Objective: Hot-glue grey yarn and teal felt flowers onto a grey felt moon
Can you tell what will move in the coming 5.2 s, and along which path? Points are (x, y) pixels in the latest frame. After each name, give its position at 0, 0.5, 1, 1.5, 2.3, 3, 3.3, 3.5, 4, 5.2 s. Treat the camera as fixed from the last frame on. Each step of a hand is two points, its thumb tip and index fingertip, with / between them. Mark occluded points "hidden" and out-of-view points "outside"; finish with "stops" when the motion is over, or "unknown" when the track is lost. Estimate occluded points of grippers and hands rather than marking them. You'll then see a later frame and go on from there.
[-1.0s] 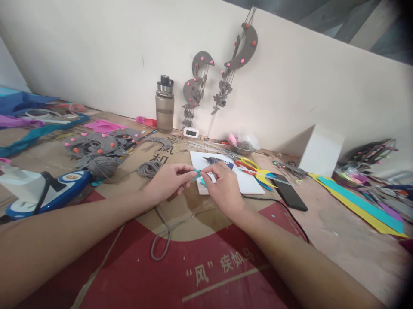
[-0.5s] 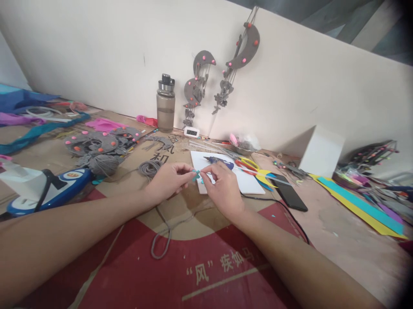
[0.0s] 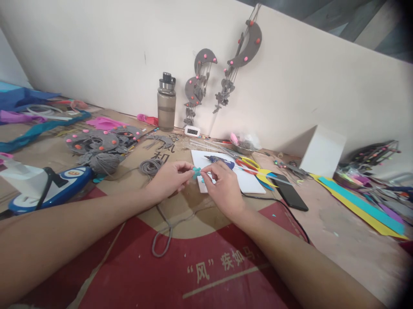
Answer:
teal felt flower: (197, 173) (199, 175) (199, 175) (198, 174) (198, 176) (197, 177) (199, 179) (199, 178) (197, 178) (201, 181)
left hand: (196, 173)/(197, 174) (201, 176)/(197, 175) (203, 181)/(198, 179) (200, 174)/(197, 176) (200, 172)/(199, 176) (200, 174)/(199, 178) (201, 176)/(200, 179) (199, 176)/(198, 179) (197, 175)/(196, 178) (201, 177)/(199, 181)
right hand: (204, 173)/(202, 175) (204, 174)/(203, 177) (204, 173)/(203, 177) (205, 173)/(203, 177) (206, 174)/(203, 177) (204, 175)/(203, 176) (205, 174)/(203, 176) (206, 174)/(204, 178) (205, 174)/(205, 180) (204, 169)/(210, 189)

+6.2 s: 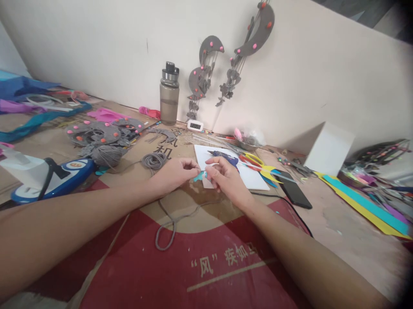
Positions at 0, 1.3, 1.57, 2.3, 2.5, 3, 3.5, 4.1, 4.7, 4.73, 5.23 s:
teal felt flower: (200, 176) (203, 177) (202, 179) (202, 177) (202, 178) (201, 180) (199, 172) (200, 148) (194, 155) stops
grey yarn strand: (168, 226) (168, 226) (168, 226) (168, 226) (168, 225) (168, 225) (169, 226) (174, 226) (172, 216) (172, 216) (183, 210)
left hand: (201, 172)/(199, 176) (203, 175)/(204, 176) (206, 174)/(205, 177) (203, 174)/(201, 176) (205, 175)/(203, 176) (205, 174)/(203, 178) (201, 168)/(199, 170) (202, 145)/(199, 148) (195, 150)/(191, 153) stops
right hand: (207, 168)/(206, 166) (209, 174)/(209, 175) (207, 174)/(208, 176) (206, 174)/(205, 176) (207, 174)/(207, 176) (207, 175)/(205, 175) (208, 173)/(207, 176) (210, 174)/(205, 178) (189, 241)/(190, 226) (193, 230)/(191, 219) (235, 158)/(235, 159)

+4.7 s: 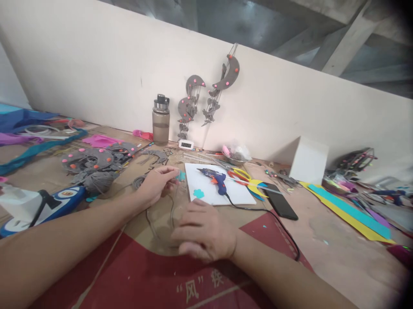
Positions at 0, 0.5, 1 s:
grey yarn strand: (161, 239) (172, 231) (172, 232)
right hand: (176, 251)/(175, 240) (220, 175)/(221, 176) (221, 184)/(224, 175)

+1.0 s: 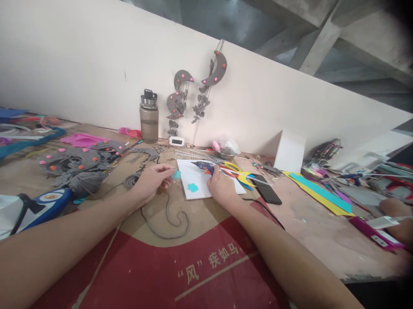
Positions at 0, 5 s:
right hand: (213, 178)/(216, 169) (256, 178)/(263, 181)

